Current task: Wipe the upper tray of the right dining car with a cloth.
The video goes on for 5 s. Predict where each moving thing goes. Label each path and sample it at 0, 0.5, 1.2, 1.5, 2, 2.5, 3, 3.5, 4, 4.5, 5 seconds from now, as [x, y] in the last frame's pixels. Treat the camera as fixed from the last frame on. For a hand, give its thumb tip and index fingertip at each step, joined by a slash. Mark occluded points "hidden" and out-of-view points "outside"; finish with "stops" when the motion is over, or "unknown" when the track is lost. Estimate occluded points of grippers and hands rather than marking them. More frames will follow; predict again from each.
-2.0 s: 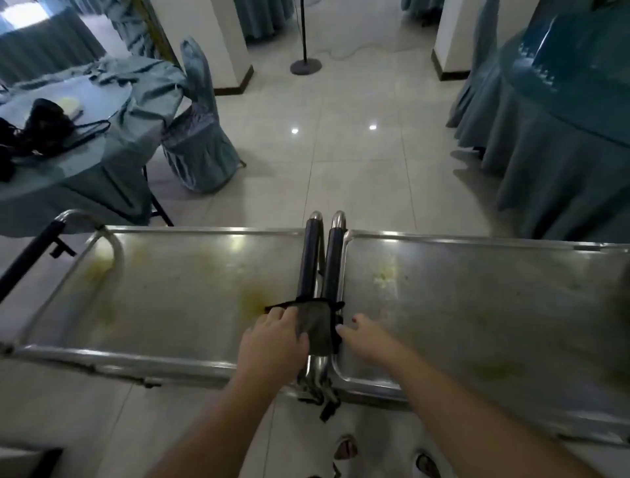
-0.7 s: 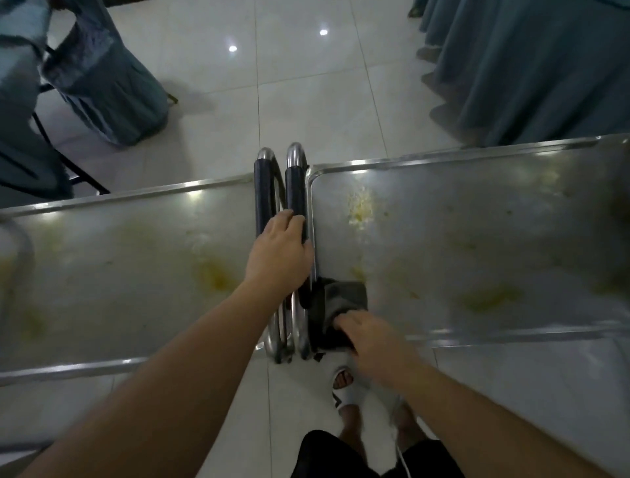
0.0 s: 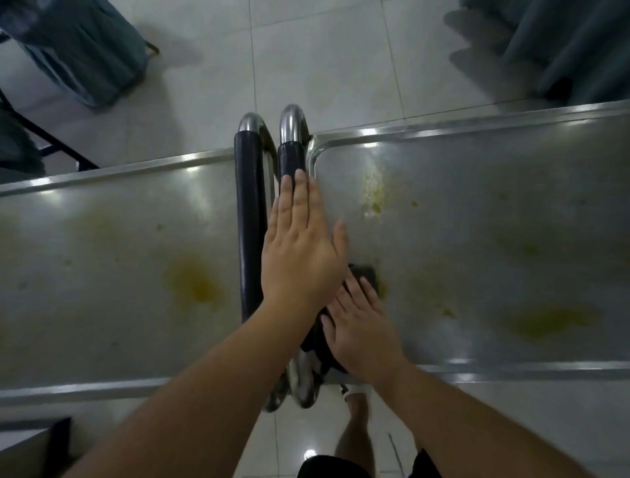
dark grey cleaning cloth: [346, 310] [344, 182] [376, 161] [387, 223] [431, 247] [432, 247] [493, 230] [468, 262] [526, 219] [538, 230] [557, 228]
left hand: [337, 219]/[304, 177] [329, 215]/[303, 177] [327, 215]/[303, 175] [333, 214]/[306, 173] [338, 223]/[318, 180] [340, 218]/[316, 180] [345, 221]/[316, 183] [336, 218]/[311, 180] [340, 219]/[311, 183] stops
right hand: [326, 316]/[326, 278] [325, 191]/[329, 163] [364, 170]/[363, 143] [373, 237]/[372, 205] [424, 258]/[417, 226] [422, 259]/[416, 225] [484, 241]/[476, 210] [458, 275]/[450, 240] [514, 230]/[507, 200] [525, 243]/[516, 212] [547, 239]/[533, 210]

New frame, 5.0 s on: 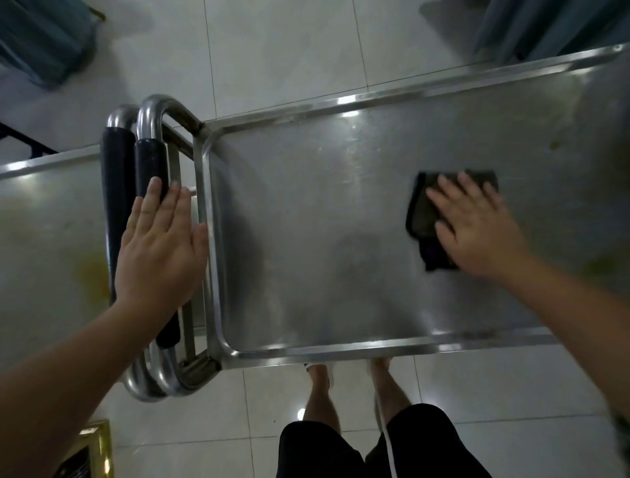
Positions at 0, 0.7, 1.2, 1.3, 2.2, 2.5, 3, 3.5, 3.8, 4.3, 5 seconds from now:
dark grey cleaning cloth: [451, 215] [304, 148] [363, 146] [442, 145] [378, 187] [419, 202] [289, 257] [377, 271] [246, 305] [437, 310] [371, 302]
left hand: [200, 218]/[179, 186] [194, 218]/[180, 186] [193, 219]/[184, 184] [194, 219]/[187, 184] [189, 218]/[183, 182] [187, 217]/[184, 181] [188, 220]/[185, 183] [188, 219]/[186, 182] [186, 221]/[186, 184] [188, 220]/[188, 184] [198, 224]/[195, 185]
right hand: [439, 227]/[433, 196] [280, 157]/[290, 123] [340, 159]/[344, 129] [416, 150]/[431, 123] [361, 204]/[359, 171] [391, 204]/[410, 175] [274, 273]/[267, 241] [351, 269]/[373, 241] [222, 322]/[217, 288] [409, 307]/[435, 283] [359, 317]/[357, 281]

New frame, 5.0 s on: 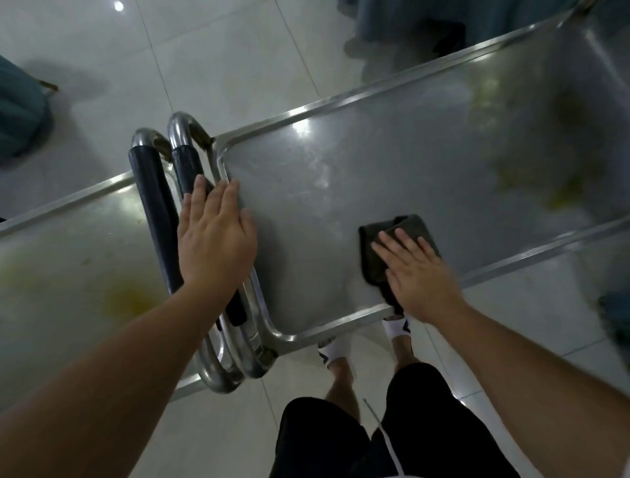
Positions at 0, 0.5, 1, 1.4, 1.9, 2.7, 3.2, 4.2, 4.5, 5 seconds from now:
dark grey cleaning cloth: [398, 256] [408, 265] [599, 190] [602, 176] [470, 171] [443, 135] [543, 73] [408, 101] [400, 98] [578, 50]
left hand: [242, 207]/[229, 177] [243, 237]/[249, 194] [401, 189]/[381, 170] [384, 178]/[362, 160] stops
right hand: [391, 272]/[380, 243] [396, 282]/[383, 256] [593, 205]/[568, 184] [577, 183]/[580, 155] [460, 185]/[445, 164] [435, 155]/[417, 135] [516, 79]/[521, 58] [391, 112]/[386, 86] [393, 120]/[374, 102] [554, 63]/[549, 43]

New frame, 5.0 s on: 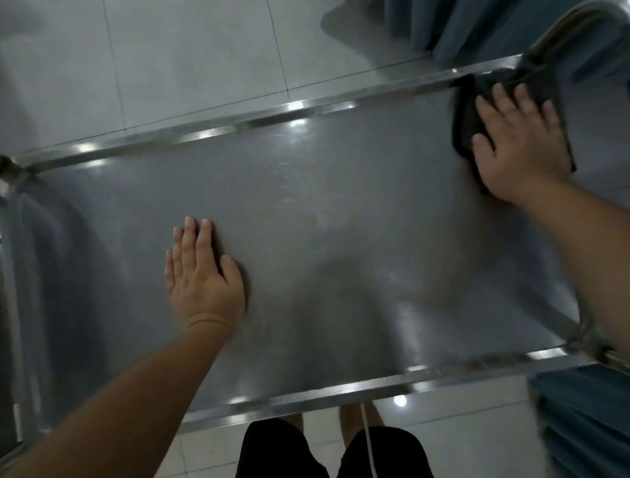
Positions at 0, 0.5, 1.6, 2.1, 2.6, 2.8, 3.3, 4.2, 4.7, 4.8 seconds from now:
dark grey cleaning cloth: [510, 126] [536, 308] [472, 297] [424, 145] [395, 260] [357, 116] [354, 373] [291, 274] [300, 348] [300, 357]
left hand: [222, 258]/[198, 223] [222, 259]/[199, 222] [224, 258]/[200, 221] [220, 256]/[197, 221] [222, 257]/[197, 222] [221, 255]/[198, 220] [222, 259]/[199, 223] [221, 255]/[199, 221] [215, 268]/[197, 224] [204, 287]/[190, 246]
right hand: [475, 138]/[482, 104] [508, 310]/[507, 270] [446, 315]/[443, 272] [392, 158]/[397, 122] [370, 277]/[365, 240] [329, 128]/[334, 90] [332, 403]/[318, 356] [270, 303]/[261, 264] [268, 379]/[282, 325] [253, 407]/[281, 334]

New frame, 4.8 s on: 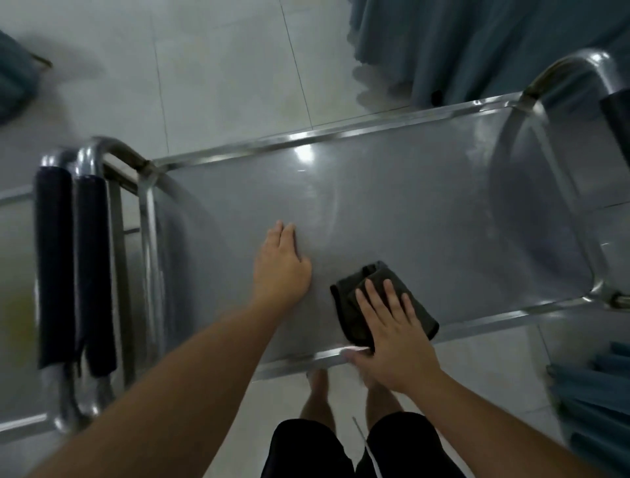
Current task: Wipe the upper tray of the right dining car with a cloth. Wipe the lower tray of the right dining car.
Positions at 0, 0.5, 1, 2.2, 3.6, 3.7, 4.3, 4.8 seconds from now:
dark grey cleaning cloth: [380, 307] [391, 339] [361, 430] outside [228, 339] [231, 336] [356, 297] [231, 310]
left hand: [302, 254]/[287, 224] [271, 345]/[266, 307] [299, 442]/[289, 396] outside [198, 356]/[203, 351] [197, 356]/[201, 350] [194, 352]/[199, 357] [197, 355]/[201, 355]
right hand: [344, 349]/[362, 292] [404, 368]/[370, 340] [394, 434]/[356, 410] outside [220, 354]/[218, 342] [219, 341]/[215, 327] [351, 299]/[365, 283] [218, 316]/[218, 293]

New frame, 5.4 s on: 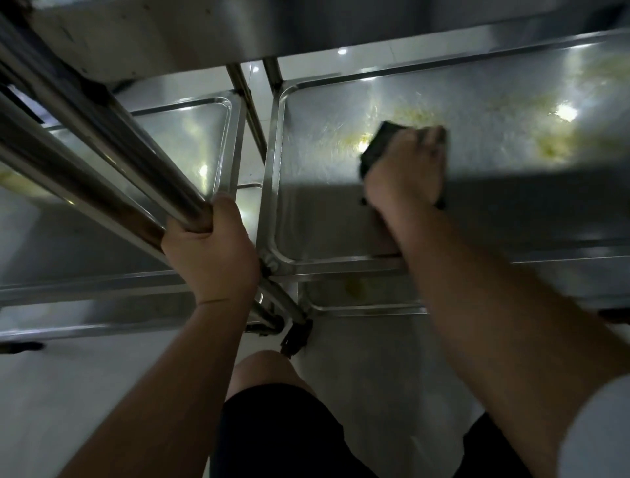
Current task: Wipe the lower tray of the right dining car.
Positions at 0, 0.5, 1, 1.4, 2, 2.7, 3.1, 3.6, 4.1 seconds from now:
dark grey cleaning cloth: [402, 163] [317, 230] [332, 241] [414, 239] [532, 223] outside [544, 192] outside [521, 175]
left hand: [220, 195]/[228, 225] [218, 198]/[232, 219] [222, 201]/[227, 223] [221, 201]/[240, 219] [456, 277]/[449, 268] [538, 222]/[494, 186] [509, 218]/[483, 181] [522, 227]/[483, 189] [518, 227]/[482, 186]
right hand: [383, 165]/[415, 134] [306, 238]/[301, 202] [313, 246]/[310, 215] [401, 250]/[390, 219] [508, 219]/[509, 187] outside [535, 196]/[515, 163] outside [521, 178]/[513, 165]

